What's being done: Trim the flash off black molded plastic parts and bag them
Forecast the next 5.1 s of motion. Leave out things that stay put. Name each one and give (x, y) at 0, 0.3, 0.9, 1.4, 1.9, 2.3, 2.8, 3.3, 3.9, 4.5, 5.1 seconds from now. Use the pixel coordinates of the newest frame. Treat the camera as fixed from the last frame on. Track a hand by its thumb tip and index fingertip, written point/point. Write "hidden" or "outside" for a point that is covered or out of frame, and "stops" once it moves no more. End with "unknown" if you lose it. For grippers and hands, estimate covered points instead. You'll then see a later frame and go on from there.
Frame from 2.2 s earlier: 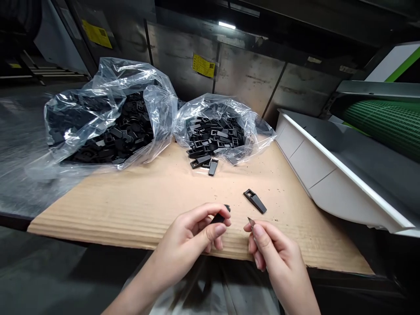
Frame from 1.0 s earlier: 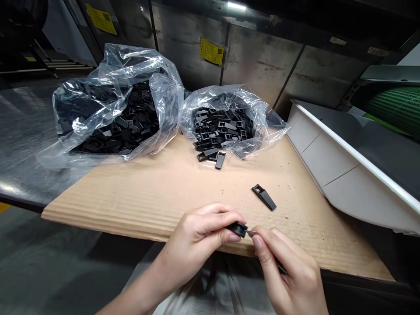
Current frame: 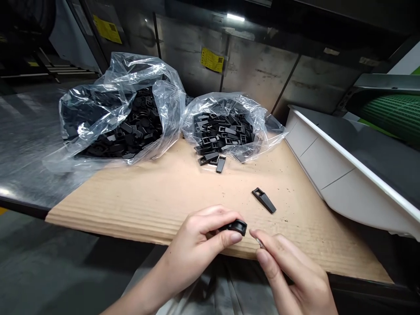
utility knife: (260, 243) (253, 240) (263, 234) (253, 242) (248, 281) (289, 271) (291, 263) (294, 256) (295, 264) (270, 232) (263, 230)
black plastic buckle body: (236, 227) (236, 228) (238, 236) (239, 242) (240, 241) (238, 233) (201, 210) hidden hidden hidden hidden
flat tapered black plastic lever: (264, 200) (264, 200) (264, 200) (264, 200) (264, 200) (264, 200) (264, 200) (267, 202) (246, 210) (246, 222) (248, 225)
left hand: (241, 232)/(247, 231) (240, 234)/(248, 237) (239, 244)/(253, 245) (228, 237)/(251, 239) (231, 239)/(253, 242) (240, 242)/(250, 232) (202, 207)/(209, 201) (249, 200)/(251, 198) (250, 223)/(256, 221) (243, 223)/(249, 231) (242, 224)/(249, 232)
right hand: (260, 256)/(251, 233) (256, 252)/(242, 238) (264, 245)/(256, 232) (260, 246)/(256, 267) (249, 271)/(257, 309) (261, 255)/(259, 245) unknown

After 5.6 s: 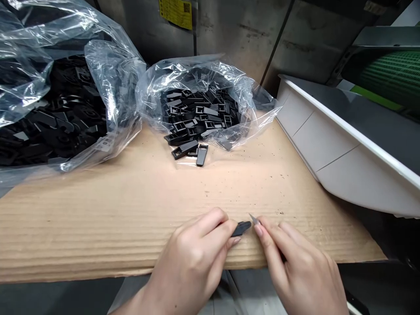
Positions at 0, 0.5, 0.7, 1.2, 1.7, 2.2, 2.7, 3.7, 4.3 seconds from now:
utility knife: (257, 223) (248, 209) (262, 213) (261, 239) (262, 229) (268, 250) (260, 254) (270, 255) (280, 304)
flat tapered black plastic lever: (240, 228) (237, 230) (239, 230) (239, 230) (242, 233) (233, 234) (235, 236) (234, 239) (233, 225)
left hand: (231, 233)/(241, 237) (229, 235)/(239, 239) (231, 236)/(240, 239) (233, 235)/(239, 243) (234, 238)/(243, 242) (226, 219)/(236, 229) (226, 221)/(236, 231) (226, 227)/(239, 235) (246, 231)/(255, 214)
right hand: (260, 236)/(253, 224) (251, 216)/(245, 208) (268, 223)/(257, 210) (271, 247)/(259, 243) (272, 241)/(263, 235) (277, 265)/(263, 243) (268, 264)/(248, 241) (277, 269)/(259, 249) (259, 270)/(242, 252)

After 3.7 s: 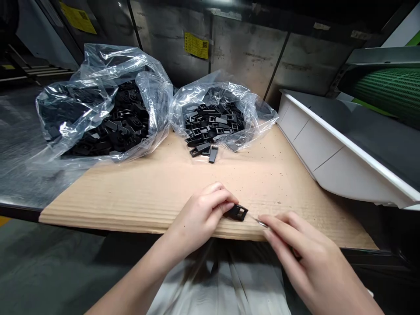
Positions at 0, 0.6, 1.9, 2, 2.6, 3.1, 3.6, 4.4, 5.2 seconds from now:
utility knife: (264, 226) (268, 251) (251, 214) (252, 212) (253, 223) (258, 219) (253, 217) (259, 211) (281, 224)
flat tapered black plastic lever: (236, 212) (236, 200) (231, 199) (231, 201) (237, 209) (239, 212) (240, 214) (240, 214) (243, 220)
left hand: (230, 203)/(240, 210) (245, 203)/(253, 194) (238, 199)/(242, 198) (237, 200)/(242, 199) (239, 204)/(245, 210) (240, 207)/(244, 215) (241, 208)/(244, 220) (241, 209)/(247, 221) (249, 217)/(252, 228)
right hand: (268, 234)/(256, 222) (254, 231)/(242, 218) (253, 226)/(245, 214) (252, 225)/(245, 213) (257, 234)/(246, 227) (261, 229)/(250, 221) (258, 226)/(247, 226) (261, 222)/(251, 216) (266, 206)/(268, 230)

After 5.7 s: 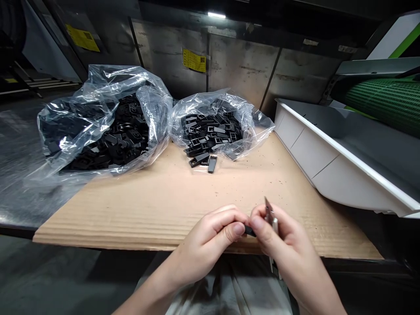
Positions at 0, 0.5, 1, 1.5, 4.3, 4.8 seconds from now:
utility knife: (273, 229) (275, 238) (258, 225) (253, 231) outside (409, 37)
flat tapered black plastic lever: (248, 230) (236, 216) (236, 218) (239, 219) hidden hidden
left hand: (245, 222)/(258, 236) (232, 208)/(246, 219) (238, 216)/(249, 218) (240, 220)/(252, 221) unknown
right hand: (251, 215)/(252, 231) (258, 236)/(253, 211) (260, 240)/(251, 226) (255, 239)/(250, 256) (401, 43)/(414, 38) (396, 46)/(408, 41)

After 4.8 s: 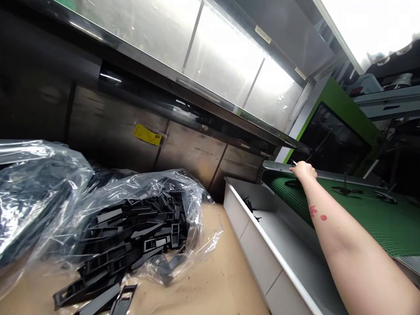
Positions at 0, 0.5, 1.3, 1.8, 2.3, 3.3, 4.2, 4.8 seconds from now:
utility knife: (295, 164) (245, 246) outside hidden outside hidden hidden hidden
black plastic sprue runner: hidden outside outside hidden (254, 309) outside stops
black plastic buckle body: hidden (190, 287) outside outside stops
right hand: (292, 167)/(295, 165) (220, 269)/(231, 297) outside outside outside unknown

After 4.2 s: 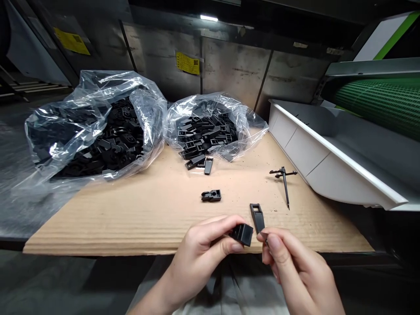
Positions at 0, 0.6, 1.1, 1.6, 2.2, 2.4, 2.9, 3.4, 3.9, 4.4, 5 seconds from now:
utility knife: (264, 236) (256, 251) (267, 231) (274, 241) (254, 231) (251, 235) (248, 245) (271, 243) (256, 243) (268, 233) (259, 247)
black plastic buckle body: (241, 234) (240, 226) (242, 233) (230, 222) (236, 229) (236, 232) (239, 239) (240, 234) (241, 237) (242, 242) (245, 241)
left hand: (241, 242)/(249, 238) (240, 233)/(246, 219) (242, 236)/(253, 230) (234, 225)/(240, 218) (240, 231)/(250, 225) (239, 234)/(251, 230) (242, 241)/(255, 236) (239, 240)/(253, 234) (242, 240)/(256, 238) (244, 244)/(255, 248) (246, 245)/(256, 244)
right hand: (268, 239)/(260, 258) (252, 255)/(247, 284) (254, 231)/(255, 242) (270, 247)/(265, 254) (257, 240)/(249, 232) (255, 243)/(247, 248) (251, 247)/(250, 272) (275, 259)/(262, 235) (262, 254)/(247, 244) (269, 247)/(262, 233) (262, 260)/(257, 244)

